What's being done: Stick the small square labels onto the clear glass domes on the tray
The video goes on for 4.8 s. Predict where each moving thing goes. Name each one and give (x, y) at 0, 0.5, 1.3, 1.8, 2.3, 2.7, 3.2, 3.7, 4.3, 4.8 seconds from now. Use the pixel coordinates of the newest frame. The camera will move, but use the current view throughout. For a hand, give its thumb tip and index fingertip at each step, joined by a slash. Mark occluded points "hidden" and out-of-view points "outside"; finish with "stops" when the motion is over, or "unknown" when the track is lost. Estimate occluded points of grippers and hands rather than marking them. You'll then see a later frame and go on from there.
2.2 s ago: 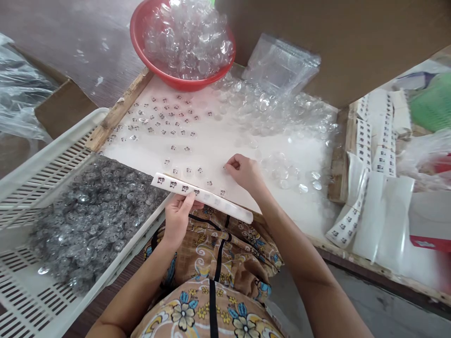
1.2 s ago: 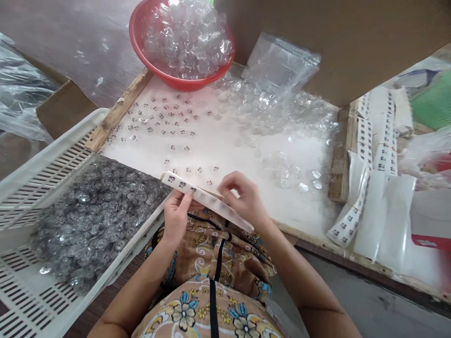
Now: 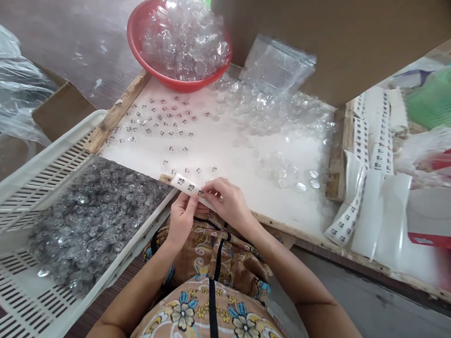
long white label backing strip: (206, 200) (215, 207) (215, 207) (216, 209) (214, 206) (215, 209) (219, 213) (215, 209) (218, 212) (220, 215)
small square printed label: (201, 192) (245, 160) (230, 166) (225, 167) hidden hidden hidden hidden hidden hidden
small square printed label: hidden hidden hidden hidden hidden hidden hidden (222, 181) (235, 175) (231, 171)
left hand: (200, 195)/(203, 193) (200, 197)/(203, 197) (200, 197)/(203, 198) (200, 199)/(203, 200) (197, 195)/(201, 197) (199, 198)/(203, 199) (208, 200)/(211, 200) (203, 197)/(205, 196) (205, 198)/(207, 199) (210, 201)/(210, 204)
right hand: (205, 194)/(203, 195) (247, 160)/(249, 161) (235, 167)/(236, 169) (227, 168)/(223, 165) (252, 155)/(251, 150) (245, 157)/(237, 155) (201, 191)/(200, 189) (223, 182)/(223, 184) (237, 173)/(239, 177) (234, 172)/(232, 169)

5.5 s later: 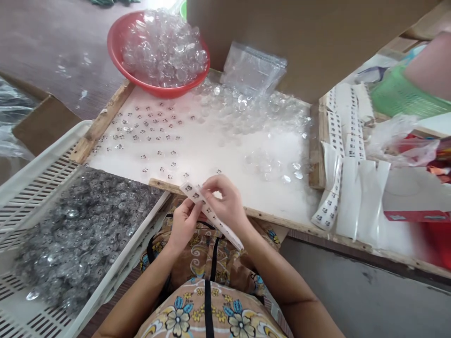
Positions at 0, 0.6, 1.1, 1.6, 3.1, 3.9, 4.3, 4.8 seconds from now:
long white label backing strip: (212, 216) (211, 212) (211, 212) (202, 211) (206, 217) (211, 221) (211, 219) (207, 211)
small square printed label: (202, 191) (251, 168) hidden hidden hidden hidden hidden hidden
left hand: (204, 202)/(206, 204) (203, 200)/(205, 202) (202, 200)/(203, 202) (190, 200)/(192, 202) (194, 203)/(195, 208) (198, 205)/(200, 209) (198, 202)/(199, 206) (191, 201)/(193, 199)
right hand: (208, 186)/(208, 188) (253, 169)/(254, 171) (228, 171)/(227, 165) (199, 190)/(196, 164) (225, 156)/(223, 163) (235, 166)/(241, 177) (236, 165)/(246, 170) (202, 217)/(198, 203)

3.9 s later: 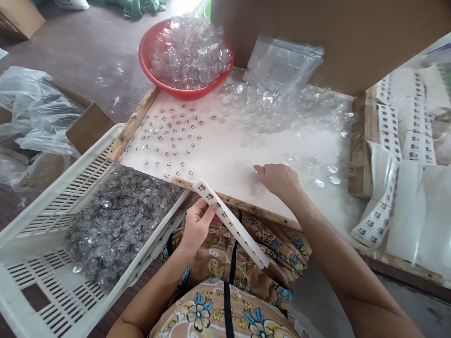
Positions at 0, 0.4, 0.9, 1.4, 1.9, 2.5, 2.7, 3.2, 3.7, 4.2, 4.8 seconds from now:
long white label backing strip: (230, 222) (231, 219) (227, 211) (181, 257) (178, 209) (180, 207) stops
left hand: (218, 204)/(219, 209) (218, 202)/(219, 206) (211, 200)/(212, 199) (216, 204)/(216, 215) (215, 205)/(216, 196) (207, 201)/(209, 198) stops
right hand: (257, 166)/(264, 178) (258, 165)/(270, 171) (222, 216)/(218, 203) (232, 198)/(222, 190) (228, 205)/(226, 204) (236, 191)/(233, 186) (230, 182)/(223, 181) (233, 169)/(227, 165) (230, 157)/(225, 158) (248, 189)/(247, 183) (267, 194)/(249, 182)

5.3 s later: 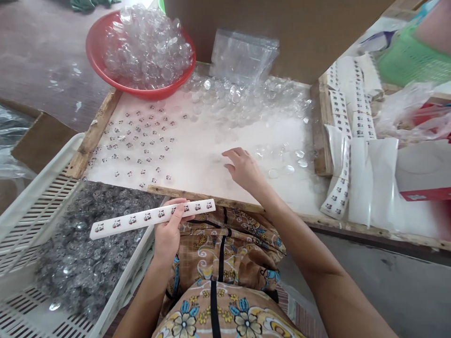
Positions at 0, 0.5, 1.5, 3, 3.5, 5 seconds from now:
long white label backing strip: (154, 216) (159, 216) (160, 216) (154, 220) (141, 218) (133, 220)
small square printed label: (209, 206) (213, 208) (213, 209) (208, 205) (193, 173) (182, 153)
small square printed label: (198, 207) (202, 209) (202, 210) (199, 207) (178, 202) (172, 202)
small square printed label: (187, 208) (191, 211) (191, 211) (187, 211) (164, 207) (159, 206)
left hand: (183, 205)/(185, 201) (188, 206)/(189, 203) (188, 207)/(189, 203) (184, 206)/(185, 202) (163, 204)/(165, 200) (159, 204)/(162, 199)
right hand: (231, 164)/(223, 157) (241, 171)/(237, 166) (237, 166)/(233, 161) (207, 203)/(205, 204) (194, 172)/(197, 175) (175, 199)/(173, 202)

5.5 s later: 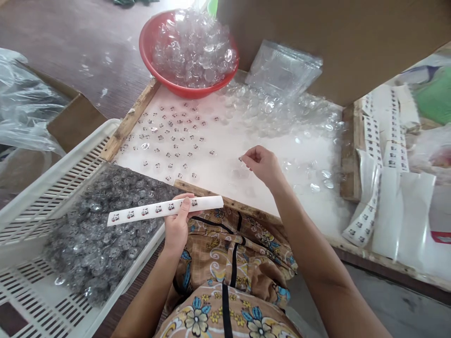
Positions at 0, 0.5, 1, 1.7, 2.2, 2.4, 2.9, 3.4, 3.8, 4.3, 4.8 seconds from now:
long white label backing strip: (166, 208) (166, 206) (166, 209) (178, 200) (178, 199) (179, 199) (181, 201) (184, 201) (189, 202) (186, 200) (187, 199)
small square printed label: (241, 160) (235, 161) (231, 158) stops
small square printed label: (195, 202) (194, 201) (198, 201) (245, 166) (236, 173) (234, 174) (233, 168) stops
small square printed label: hidden hidden hidden (193, 199) (193, 199) (193, 199) (196, 200) (200, 201) (205, 203) (241, 167) (247, 163)
left hand: (188, 198)/(191, 196) (188, 197)/(191, 195) (189, 199)/(189, 189) (190, 199)/(196, 195) (190, 197)/(195, 193) (190, 197)/(195, 193) (192, 199)/(198, 194) (193, 200)/(199, 192) (196, 202)/(202, 203) (190, 199)/(197, 202) (191, 197)/(197, 202)
right hand: (240, 158)/(245, 160) (238, 161)/(240, 162) (203, 193)/(200, 190) (243, 168)/(247, 171) (238, 173)/(241, 175) (236, 173)/(239, 175) (231, 171)/(229, 168) (207, 203)/(200, 202) (207, 202)/(206, 204) (241, 171)/(243, 172) (250, 163)/(252, 163)

